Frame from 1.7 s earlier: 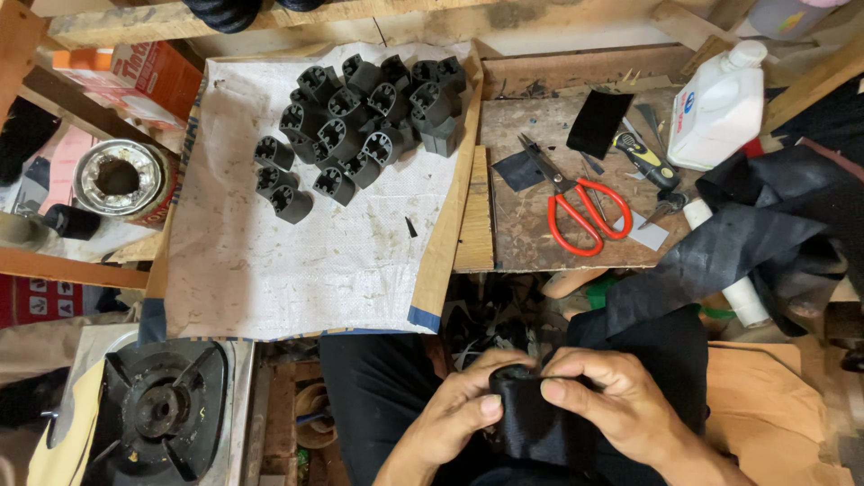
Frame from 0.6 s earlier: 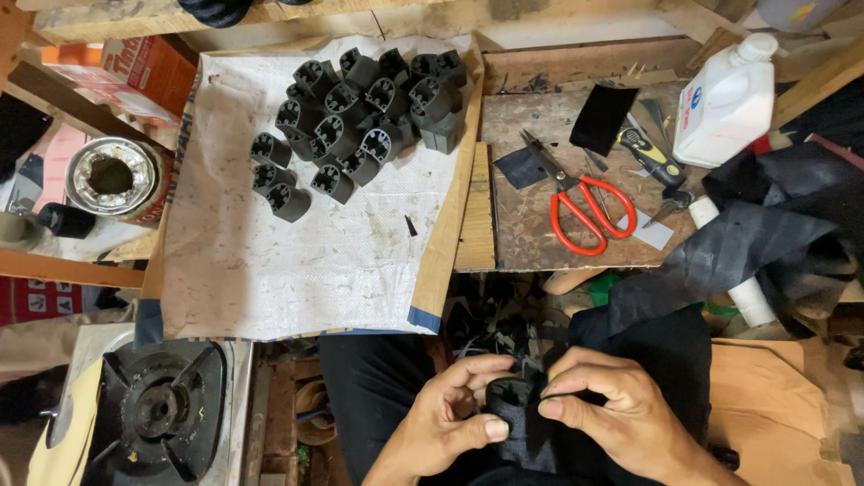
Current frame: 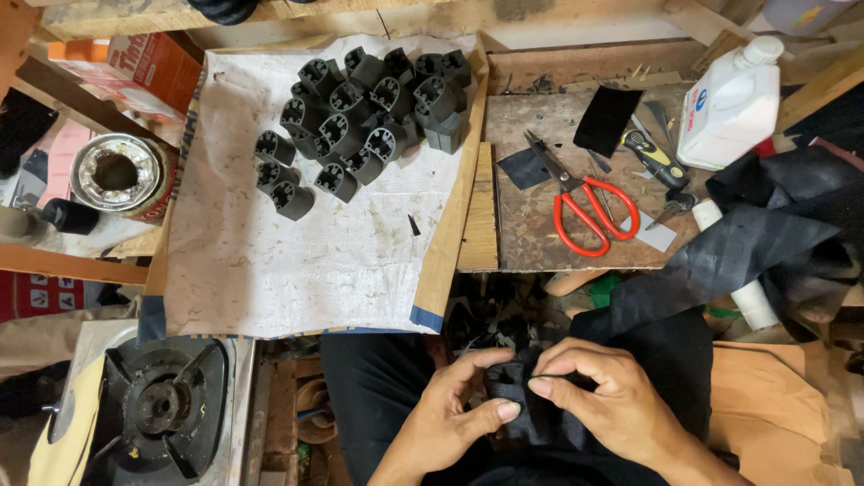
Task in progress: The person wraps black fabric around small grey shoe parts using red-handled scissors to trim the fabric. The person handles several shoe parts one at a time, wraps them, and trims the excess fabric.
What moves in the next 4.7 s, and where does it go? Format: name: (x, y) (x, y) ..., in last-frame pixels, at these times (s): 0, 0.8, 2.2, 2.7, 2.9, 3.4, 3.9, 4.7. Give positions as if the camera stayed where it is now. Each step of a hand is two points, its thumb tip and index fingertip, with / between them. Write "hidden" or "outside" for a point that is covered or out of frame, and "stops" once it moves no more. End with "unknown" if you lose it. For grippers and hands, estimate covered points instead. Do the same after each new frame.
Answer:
red-handled scissors: (582, 198) (582, 198) (582, 198) (582, 198) (582, 198) (582, 198) (582, 198) (587, 217)
grey shoe heel wrapped in black fabric: (509, 386) (492, 368) (504, 394) (514, 388) (514, 386) (511, 389) (500, 380) (470, 363)
short black fabric strip: (551, 421) (511, 395) (534, 438) (537, 435) (536, 431) (531, 438) (516, 413) (500, 397)
left hand: (514, 410)/(513, 359) (490, 364)/(481, 333) (494, 415)/(487, 352) (499, 400)/(498, 347) (499, 391)/(494, 339) (498, 404)/(496, 350) (488, 383)/(487, 352) (454, 365)/(461, 334)
right hand: (536, 388)/(540, 381) (519, 418)/(519, 394) (533, 418)/(544, 406) (536, 401)/(554, 396) (536, 393)/(552, 391) (529, 405)/(549, 403) (553, 348)/(561, 342) (615, 251)/(604, 217)

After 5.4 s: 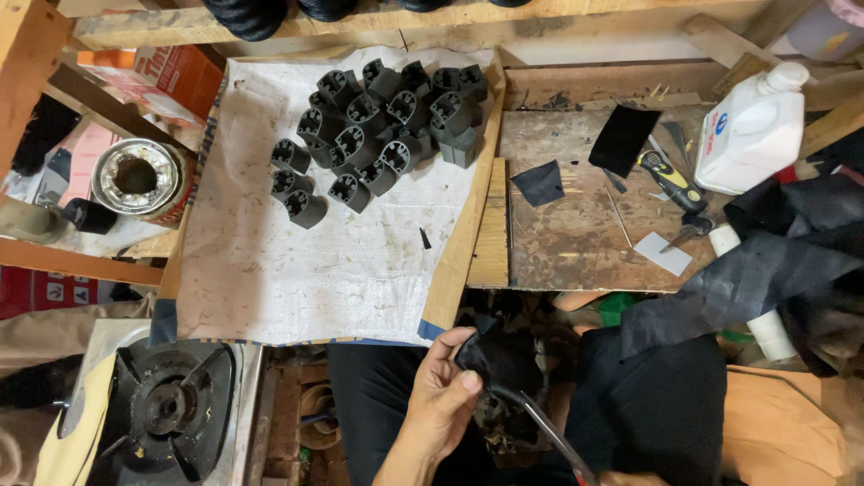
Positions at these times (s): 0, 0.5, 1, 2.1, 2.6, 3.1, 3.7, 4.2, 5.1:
red-handled scissors: (556, 440) (556, 443) (549, 444) (554, 450) (552, 448) (551, 449) (590, 355) (613, 245) (613, 245)
grey shoe heel wrapped in black fabric: (486, 359) (488, 371) (487, 373) (496, 386) (498, 393) (497, 399) (488, 403) (476, 400) (478, 375)
short black fabric strip: (516, 373) (518, 388) (522, 389) (533, 412) (536, 420) (534, 430) (529, 400) (518, 389) (543, 212)
left hand: (476, 372)/(473, 331) (482, 385)/(480, 342) (480, 386)/(481, 346) (494, 404)/(495, 361) (498, 414)/(496, 370) (501, 424)/(499, 376) (479, 421)/(488, 373) (461, 416)/(474, 373) (472, 393)/(455, 335)
right hand: (589, 473)/(569, 453) (577, 473)/(560, 458) (577, 474)/(561, 465) (566, 477)/(554, 479) (562, 479)/(548, 479) (562, 482)/(550, 477) (566, 371)/(595, 352) (563, 354)/(558, 290) (510, 408)/(514, 374)

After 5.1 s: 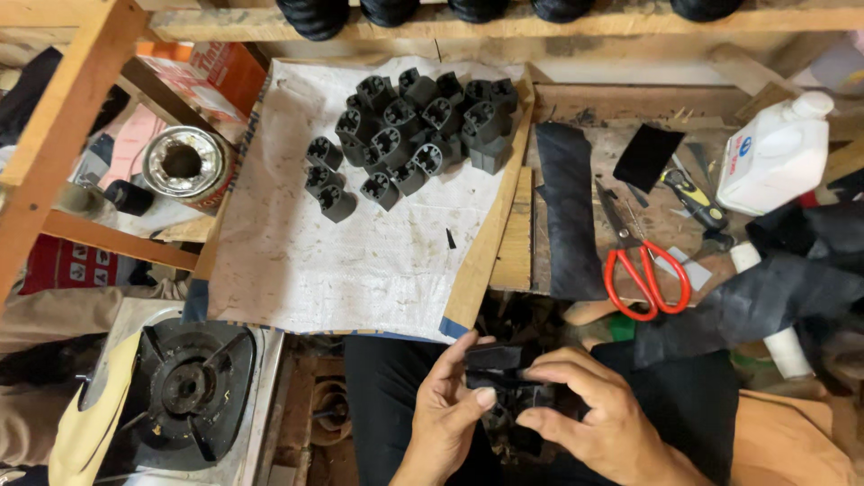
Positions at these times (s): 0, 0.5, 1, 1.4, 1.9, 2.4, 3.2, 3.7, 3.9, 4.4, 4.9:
red-handled scissors: (636, 257) (636, 257) (636, 257) (632, 254) (632, 253) (580, 397) (562, 410) (571, 416) stops
grey shoe heel wrapped in black fabric: (497, 375) (522, 380) (522, 385) (486, 368) (473, 379) (477, 353) (491, 360) (488, 364) (482, 366) (488, 378) (485, 379)
left hand: (490, 392)/(474, 337) (523, 413)/(511, 353) (515, 398)/(510, 364) (476, 374)/(476, 351) (499, 395)/(475, 343) (503, 376)/(466, 330) (520, 381)/(483, 331) (515, 394)/(482, 327) (512, 391)/(473, 328) (515, 408)/(494, 350) (503, 405)/(490, 349)
right hand: (528, 408)/(534, 376) (541, 399)/(552, 393) (540, 406)/(546, 399) (628, 295)/(642, 280) (646, 283)/(659, 258) (573, 437)/(577, 419) (554, 457)/(571, 397) (570, 470)/(573, 414) (564, 462)/(568, 415) (563, 464)/(570, 396) (560, 472)/(572, 402)

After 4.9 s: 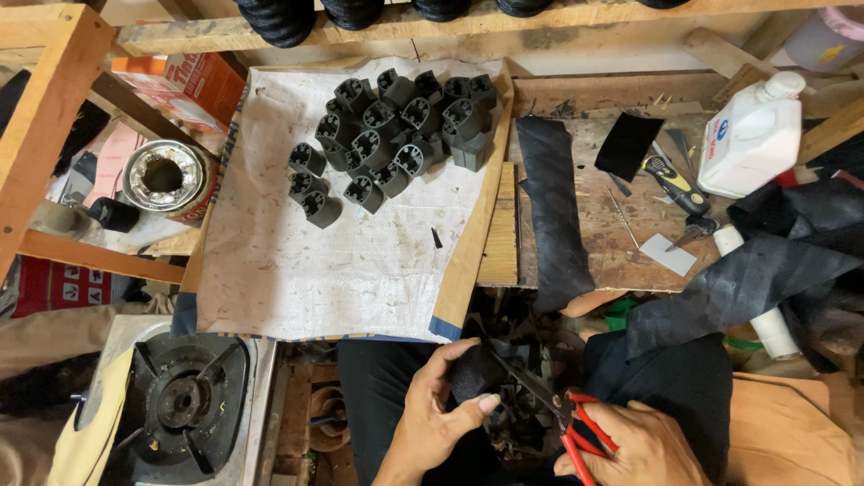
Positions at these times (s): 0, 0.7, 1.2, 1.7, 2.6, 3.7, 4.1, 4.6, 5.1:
red-handled scissors: (562, 410) (564, 418) (563, 419) (562, 417) (565, 432) (561, 426) (564, 431) (560, 416) (560, 411)
left hand: (493, 400)/(480, 346) (491, 402)/(483, 350) (472, 381)/(478, 345) (489, 385)/(478, 342) (449, 374)/(473, 353) (473, 377)/(486, 356) (455, 369)/(478, 350) (476, 387)/(482, 351) (485, 386)/(486, 349)
right hand: (556, 464)/(565, 394) (561, 466)/(568, 405) (566, 467)/(568, 405) (557, 460)/(565, 402) (570, 479)/(574, 441) (559, 468)/(567, 419) (570, 478)/(570, 434) (561, 462)/(568, 420) (560, 460)/(565, 412)

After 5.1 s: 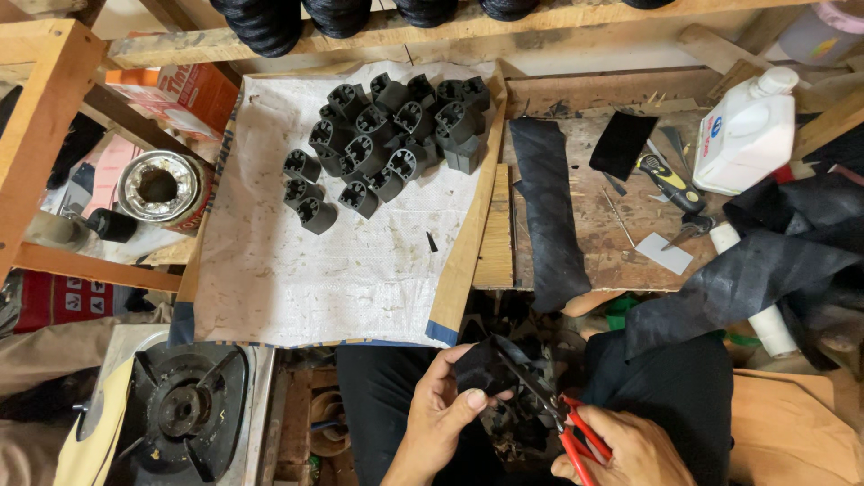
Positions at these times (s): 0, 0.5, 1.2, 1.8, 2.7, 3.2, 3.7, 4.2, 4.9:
red-handled scissors: (559, 413) (559, 413) (563, 420) (560, 373) (564, 374) stops
grey shoe heel wrapped in black fabric: (483, 371) (484, 373) (474, 371) (496, 350) (481, 335) (493, 350) (492, 349) (483, 346) (491, 354)
left hand: (482, 390)/(483, 352) (484, 391)/(484, 355) (448, 371)/(471, 344) (470, 341)/(498, 323) (455, 332)/(488, 316) (472, 345)/(506, 323) (459, 332)/(502, 323) (447, 324)/(500, 340) (454, 329)/(506, 342)
right hand: (560, 462)/(565, 413) (558, 461)/(567, 417) (567, 462)/(572, 418) (550, 419)/(558, 367) (559, 429)/(570, 377) (554, 438)/(560, 371) (556, 423)/(570, 393) (557, 430)/(571, 373) (561, 430)/(574, 371)

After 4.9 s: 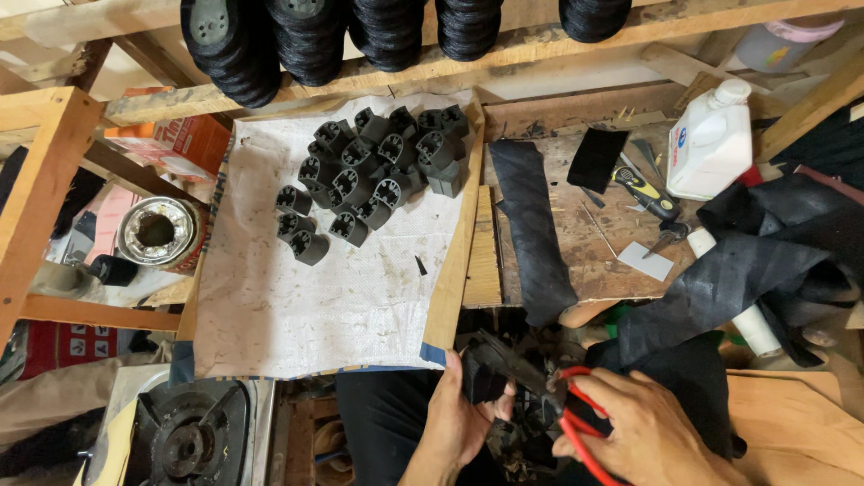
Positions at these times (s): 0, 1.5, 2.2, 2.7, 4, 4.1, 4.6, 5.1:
red-handled scissors: (555, 393) (597, 308) (598, 248) stops
grey shoe heel wrapped in black fabric: (483, 373) (492, 379) (503, 409) (519, 421) (520, 412) (518, 408) (532, 426) (527, 410)
left hand: (446, 350)/(497, 360) (470, 368)/(500, 352) (457, 368)/(505, 334) (480, 374)/(518, 337) (474, 390)/(504, 350) (470, 378)/(507, 342) (511, 408)/(527, 371) (525, 408)/(516, 341)
right hand: (558, 445)/(567, 384) (587, 309)/(616, 304) (537, 325)/(537, 322) (525, 393)/(508, 395) (532, 412)/(506, 378) (527, 446)/(511, 374) (525, 455)/(522, 389) (522, 427)/(523, 368)

